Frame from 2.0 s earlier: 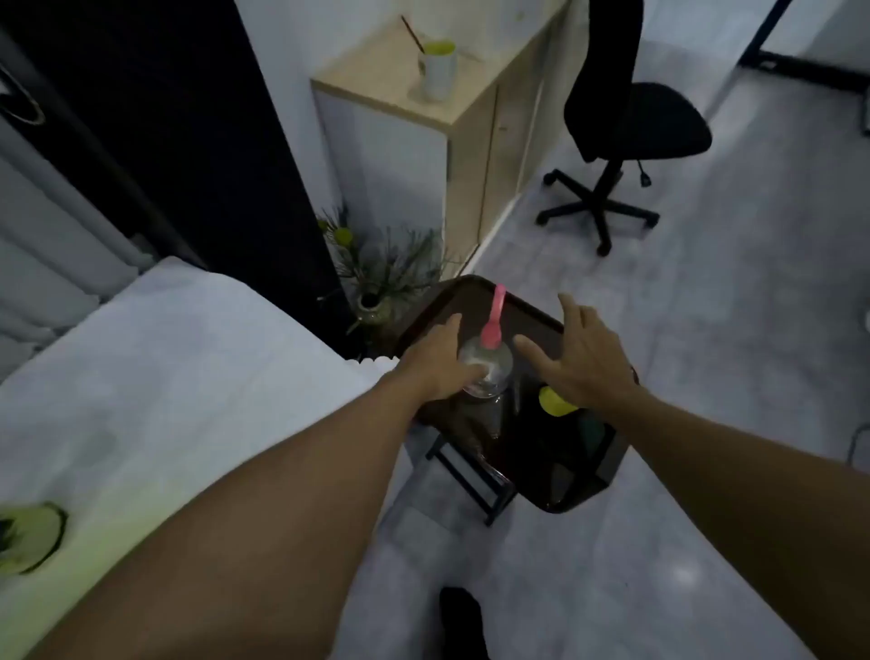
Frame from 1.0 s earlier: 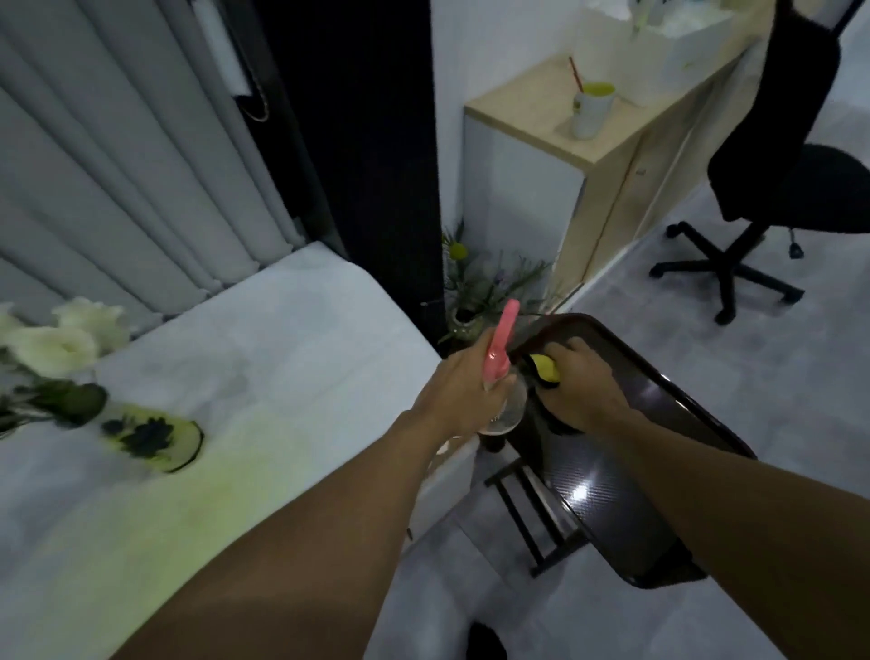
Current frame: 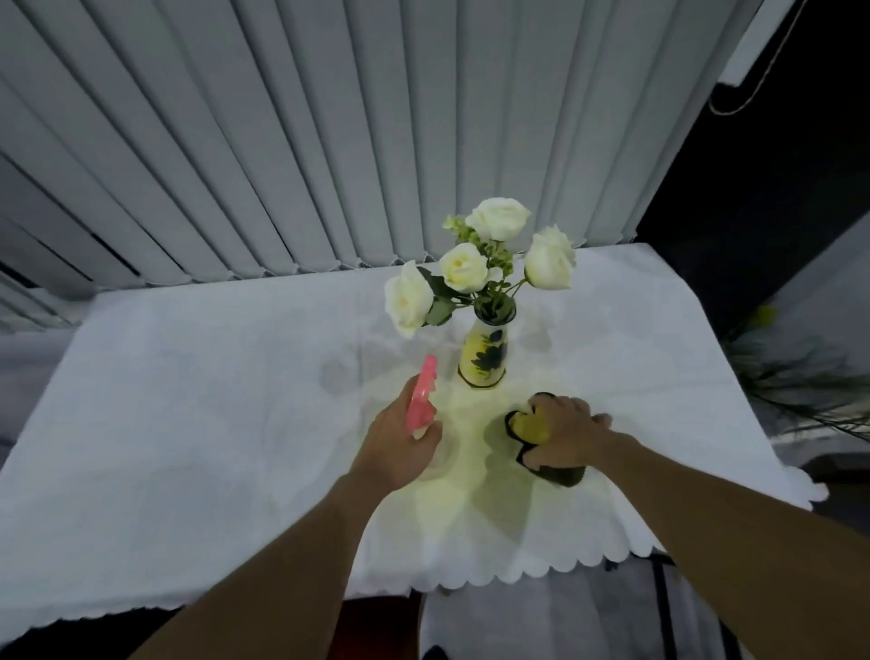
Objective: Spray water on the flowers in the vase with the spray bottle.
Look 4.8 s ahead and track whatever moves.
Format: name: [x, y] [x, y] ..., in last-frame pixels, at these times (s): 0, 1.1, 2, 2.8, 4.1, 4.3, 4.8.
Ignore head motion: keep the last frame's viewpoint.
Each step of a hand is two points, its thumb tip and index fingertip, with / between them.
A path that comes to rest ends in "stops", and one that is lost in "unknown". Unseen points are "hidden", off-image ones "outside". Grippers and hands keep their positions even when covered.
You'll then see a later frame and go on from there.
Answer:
clear spray bottle with pink trigger: [423, 429] [431, 428] [430, 430] [426, 441] [425, 446] [419, 434] [391, 405]
left hand: [437, 423]/[436, 364] [458, 356]/[466, 329] [455, 357]/[466, 357] [454, 368]/[465, 364] [454, 371]/[460, 375] [440, 363]/[446, 346] [410, 364]/[384, 359]
right hand: [529, 462]/[533, 409] [463, 320]/[474, 296] [452, 322]/[472, 292] [459, 326]/[465, 302] [478, 341]/[487, 345] [480, 343]/[491, 344] [534, 449]/[540, 435]

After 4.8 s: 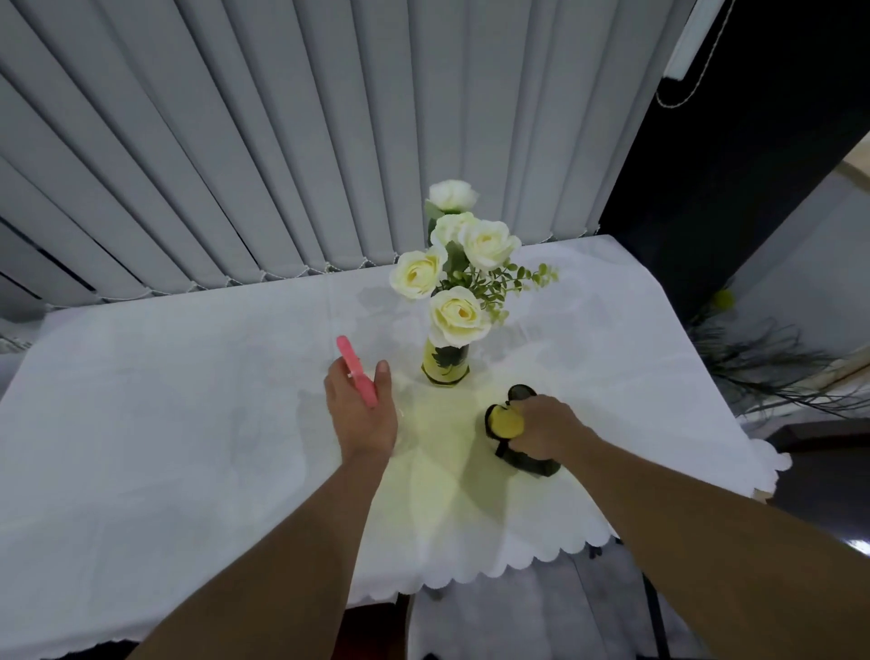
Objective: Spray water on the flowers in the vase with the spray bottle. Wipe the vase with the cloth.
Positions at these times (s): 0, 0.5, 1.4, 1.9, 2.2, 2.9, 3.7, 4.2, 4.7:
yellow and black cloth: [518, 431] [524, 436] [486, 350] [481, 396] [491, 367] [475, 377] [475, 363] [460, 406] [478, 375]
patterned vase with white roses: [447, 347] [447, 347] [464, 354] [463, 363] [462, 359] [446, 356] [446, 360] [437, 375] [444, 372]
left hand: [382, 362]/[355, 360] [469, 423]/[443, 440] [479, 310]/[458, 305] [492, 318]/[472, 305] [494, 300]/[460, 295] [465, 303]/[450, 297] [464, 310]/[445, 305] [453, 312]/[437, 328] [473, 323]/[449, 332]
right hand: [512, 442]/[518, 428] [519, 426]/[537, 432] [477, 340]/[475, 322] [465, 386]/[485, 389] [477, 341]/[474, 339] [492, 349]/[484, 371] [446, 353]/[452, 318] [449, 411]/[456, 375] [449, 370]/[463, 338]

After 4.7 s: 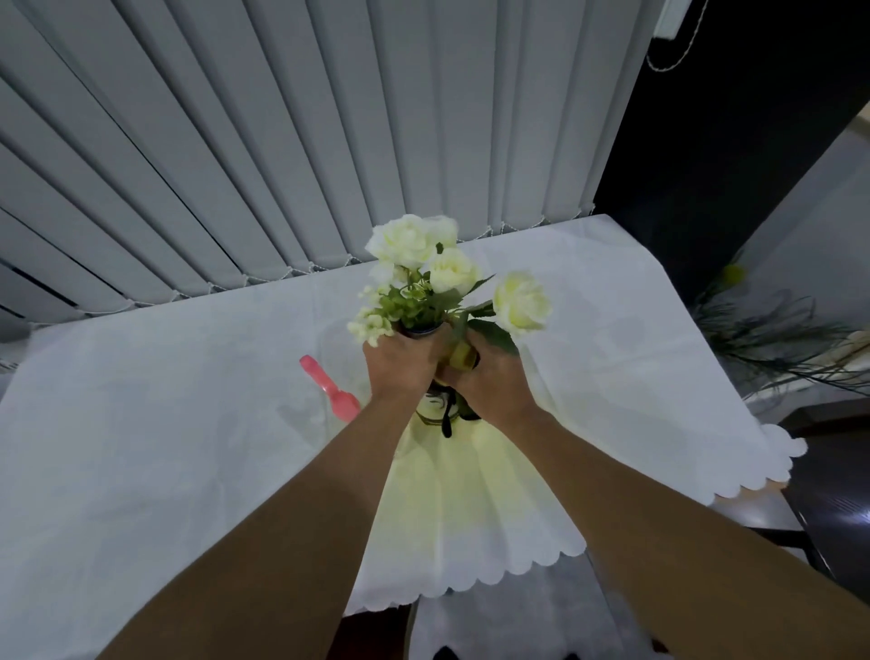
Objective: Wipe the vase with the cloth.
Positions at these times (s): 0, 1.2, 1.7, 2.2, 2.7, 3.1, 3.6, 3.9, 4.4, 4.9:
yellow and black cloth: [462, 376] [457, 400] [451, 392] [457, 414] [455, 406] [458, 420] [454, 388] [451, 405] [456, 411] [454, 415]
left hand: [455, 320]/[431, 331] [415, 335]/[391, 321] [428, 307]/[402, 313] [426, 329]/[412, 334] [443, 319]/[419, 328] [433, 342]/[404, 327] [440, 332]/[410, 332] [433, 332]/[407, 323] [433, 352]/[409, 350] [426, 351]/[412, 348]
right hand: [433, 371]/[446, 336] [427, 360]/[445, 358] [420, 391]/[431, 355] [444, 417]/[450, 391] [438, 406]/[443, 376] [449, 430]/[458, 412] [423, 377]/[434, 358] [423, 408]/[438, 363] [435, 412]/[443, 380] [437, 425]/[443, 397]

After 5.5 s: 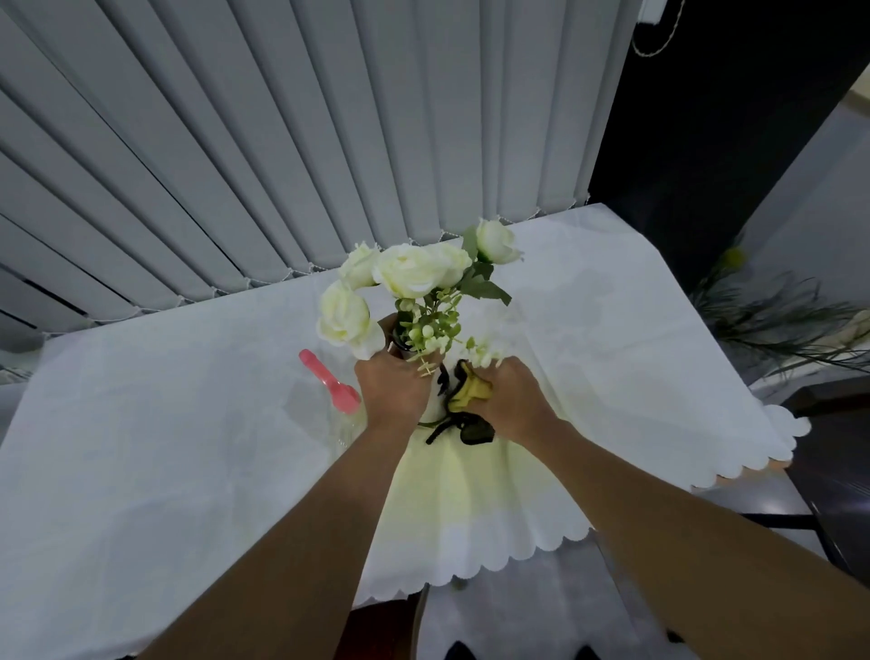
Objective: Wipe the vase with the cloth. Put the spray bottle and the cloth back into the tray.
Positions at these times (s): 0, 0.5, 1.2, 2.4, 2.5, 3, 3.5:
clear spray bottle with pink trigger: [353, 412] [353, 412] [353, 412] [867, 433] outside outside outside
yellow and black cloth: [468, 401] [484, 418] [486, 418] outside outside outside outside
left hand: [427, 361]/[413, 363] [438, 363]/[414, 339] [397, 405]/[321, 401] outside outside outside outside
right hand: [468, 401]/[469, 375] [479, 453]/[487, 396] [484, 449]/[487, 396] outside outside outside outside

